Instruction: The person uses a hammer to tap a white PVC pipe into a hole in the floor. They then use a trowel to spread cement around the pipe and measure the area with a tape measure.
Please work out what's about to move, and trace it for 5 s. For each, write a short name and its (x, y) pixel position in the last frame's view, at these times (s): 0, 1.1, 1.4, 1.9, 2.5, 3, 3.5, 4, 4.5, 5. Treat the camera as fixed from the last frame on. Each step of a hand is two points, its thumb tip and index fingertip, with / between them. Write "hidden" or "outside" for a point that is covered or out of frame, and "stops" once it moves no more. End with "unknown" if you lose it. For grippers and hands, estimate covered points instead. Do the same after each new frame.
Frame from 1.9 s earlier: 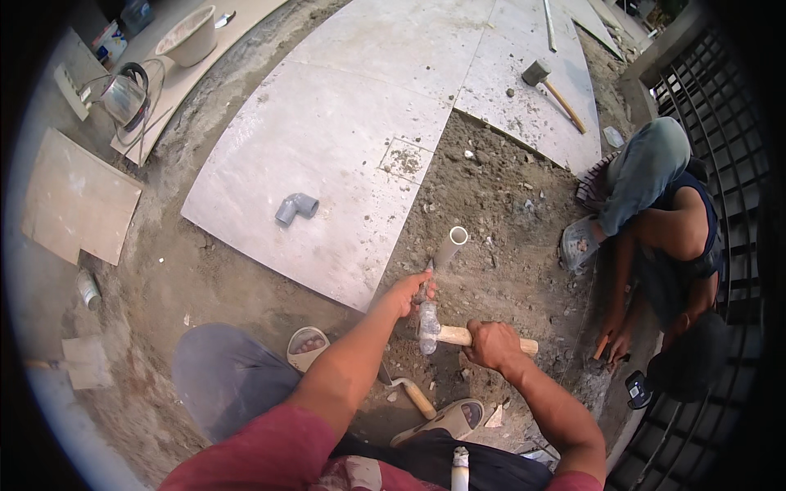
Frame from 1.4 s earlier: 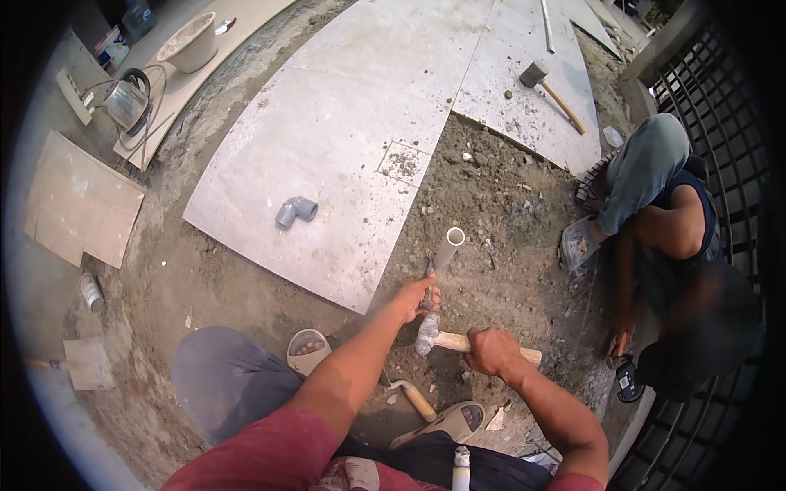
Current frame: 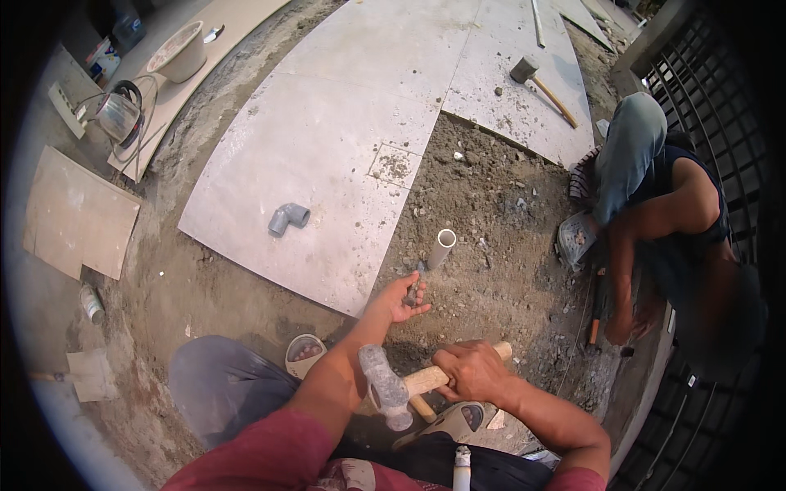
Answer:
ball-peen hammer with wooden handle: (415, 383) (461, 370) (573, 338) (539, 310) (515, 328) (575, 381) (544, 325) (501, 304) (491, 304) (592, 348)
flat steel chisel: (415, 287) (440, 297) (458, 274) (450, 285) (459, 294) (458, 282) (457, 281) (461, 264) (450, 268) (450, 271)
left hand: (416, 270)/(421, 283) (435, 284)/(448, 293) (443, 270)/(458, 269) (436, 273)/(449, 275) (453, 281)/(470, 288) (445, 271)/(458, 272) (447, 269)/(461, 271) (448, 259)/(465, 253) (440, 263)/(458, 259) (439, 265)/(455, 262)
right hand: (439, 379)/(446, 362) (473, 388)/(480, 377) (525, 355)/(530, 355) (495, 332)/(504, 336) (495, 352)/(501, 357) (527, 351)/(531, 347) (522, 350)/(525, 356) (490, 329)/(497, 334) (482, 333)/(487, 334) (545, 351)/(553, 351)

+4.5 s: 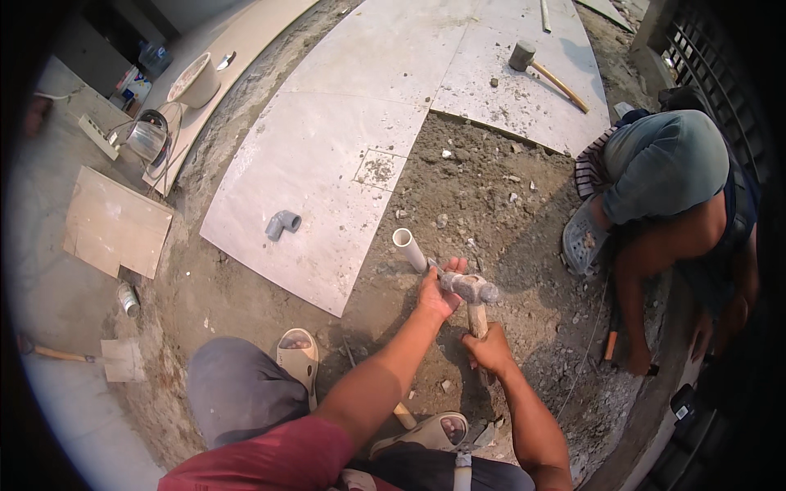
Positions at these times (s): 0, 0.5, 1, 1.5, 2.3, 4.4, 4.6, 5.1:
ball-peen hammer with wooden handle: (475, 309) (567, 370) (532, 305) (509, 324) (471, 335) (458, 328) (480, 340) (475, 392)
flat steel chisel: (440, 271) (442, 275) (447, 267) (456, 286) (432, 283) (442, 283) (442, 287) (466, 347)
left hand: (430, 266)/(448, 261) (429, 268)/(445, 265) (434, 263)/(454, 258) (451, 276)/(465, 284) (436, 274)/(445, 283) (445, 275)/(454, 280) (457, 297)/(452, 304) (386, 315)/(377, 314)
right hand: (463, 340)/(470, 342) (503, 368)/(515, 369) (500, 338)/(505, 342) (488, 351)/(494, 357) (468, 358)/(477, 360) (464, 355)/(474, 358) (458, 370)/(465, 374) (460, 414)/(462, 418)

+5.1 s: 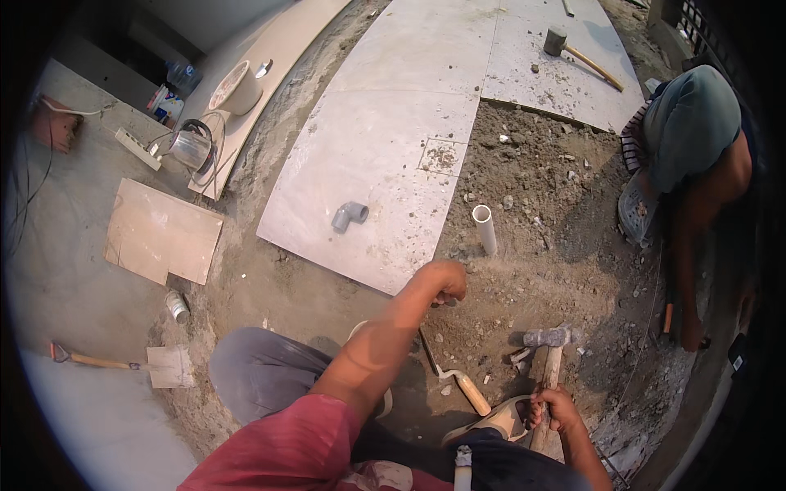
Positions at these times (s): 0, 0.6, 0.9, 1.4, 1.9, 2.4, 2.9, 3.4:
ball-peen hammer with wooden handle: (550, 372) (534, 382) (531, 378) (523, 375) stops
grey PVC elbow fitting: (349, 215) (355, 216) (423, 248) (484, 265) (477, 266) (477, 268) (452, 352) (452, 352)
left hand: (460, 300)/(450, 300) (348, 225)/(333, 211) (414, 261)/(404, 242) (479, 258)/(475, 265) (469, 258)/(471, 263) (470, 262)/(470, 267) (453, 339)/(450, 330) (528, 373)/(537, 355)
right hand: (536, 396)/(538, 400) (528, 411)/(532, 416) (527, 408)/(534, 412) (520, 405)/(521, 411) (519, 406)/(520, 412) (519, 406)/(522, 412) (522, 405)/(523, 412) (515, 400)/(519, 407)

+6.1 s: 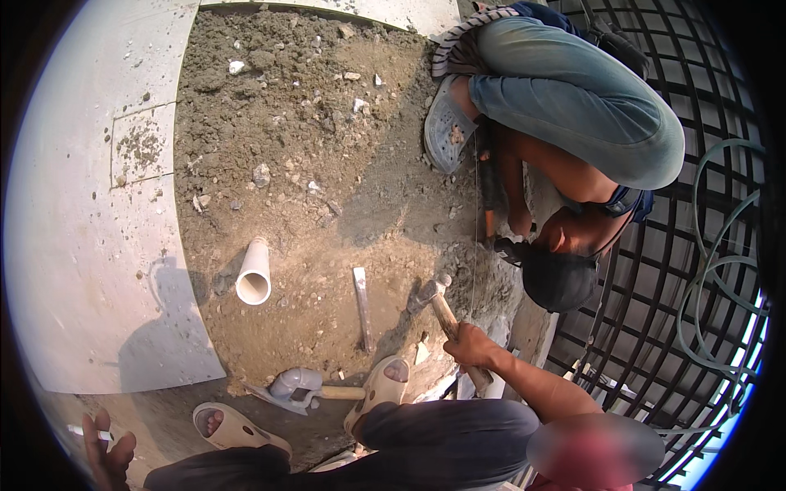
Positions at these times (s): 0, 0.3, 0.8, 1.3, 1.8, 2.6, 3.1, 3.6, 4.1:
ball-peen hammer with wooden handle: (447, 320) (451, 323) (422, 349) (431, 347) stops
white cigarette: (90, 432) (94, 438) (55, 337) (170, 144) (164, 142) (185, 149) (203, 142) (197, 146) (208, 147)
left hand: outside/(83, 424) outside/(89, 442) (168, 440)/(72, 361) (222, 140)/(170, 127) (218, 136)/(165, 132) (252, 154)/(185, 135) (230, 169)/(210, 132) (216, 161)/(193, 126) (251, 176)/(212, 138)
right hand: (448, 345)/(460, 345) (451, 345)/(457, 350) (420, 327)/(424, 314) (414, 322)/(411, 315) (441, 316)/(439, 314) (420, 314)/(425, 298) (400, 385)/(399, 380) (457, 380)/(456, 381) (355, 403)/(352, 384)

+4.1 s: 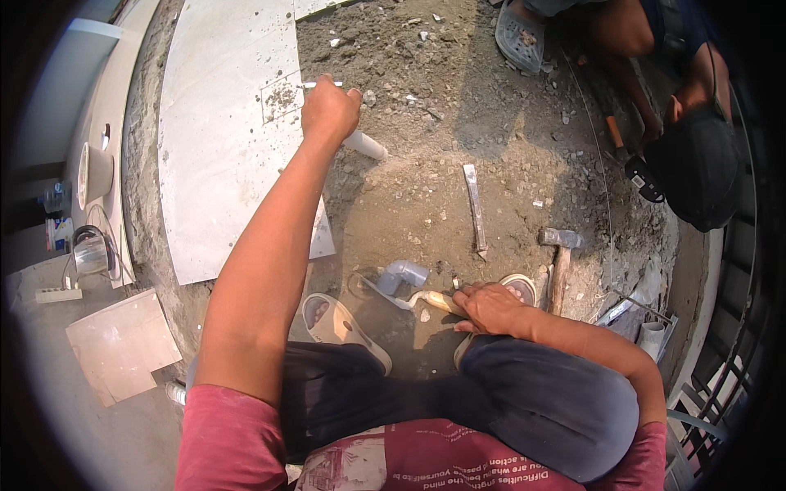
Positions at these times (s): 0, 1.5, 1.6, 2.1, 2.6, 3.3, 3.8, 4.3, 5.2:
trowel with wooden handle: (420, 297) (488, 72) (483, 60) (465, 100) (480, 77) (497, 94) (505, 125) (459, 116) (545, 179)
white cigarette: (319, 85) (306, 89) (306, 89) (309, 87) (306, 89) (302, 91) (304, 89) (305, 88) (308, 95)
left hand: (351, 95)/(322, 81) (334, 78)/(308, 84) (334, 78)/(307, 84) (334, 77)/(306, 85) (335, 78)/(307, 84) (331, 80)/(303, 85) stops
right hand: (465, 323)/(467, 301) (509, 115)/(517, 104) (509, 108)/(513, 94) (476, 104)/(475, 92) (498, 67)/(497, 62) (520, 94)/(517, 87) (529, 122)/(524, 113) (486, 130)/(491, 117) (540, 181)/(529, 186)

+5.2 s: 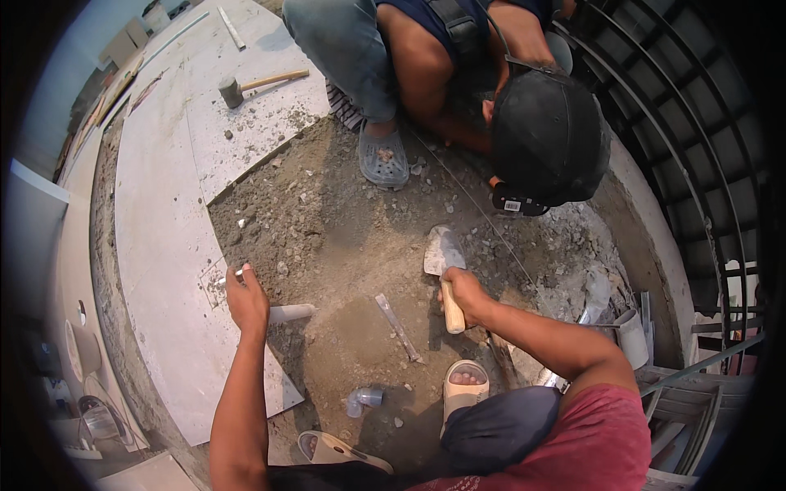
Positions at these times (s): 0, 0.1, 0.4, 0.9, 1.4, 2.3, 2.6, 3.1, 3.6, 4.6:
trowel with wooden handle: (446, 270) (450, 267) (436, 241) (406, 236) (377, 240) (371, 248) (360, 272) (419, 258) (401, 290) (405, 321)
left hand: (243, 263)/(229, 265) (243, 263)/(228, 265) (243, 260)/(228, 262) (241, 262)/(228, 264) (238, 263)/(226, 264) (257, 250)/(239, 254) (257, 252)/(239, 255) (256, 256)/(236, 258) (250, 261)/(229, 262) (259, 258)/(230, 256)
right hand: (441, 274)/(436, 281) (442, 269)/(438, 275) (418, 229)/(414, 243) (380, 227)/(383, 239) (347, 234)/(354, 246) (372, 227)/(369, 239) (358, 295)/(357, 294) (440, 278)/(438, 268) (421, 296)/(418, 294) (424, 333)/(430, 317)

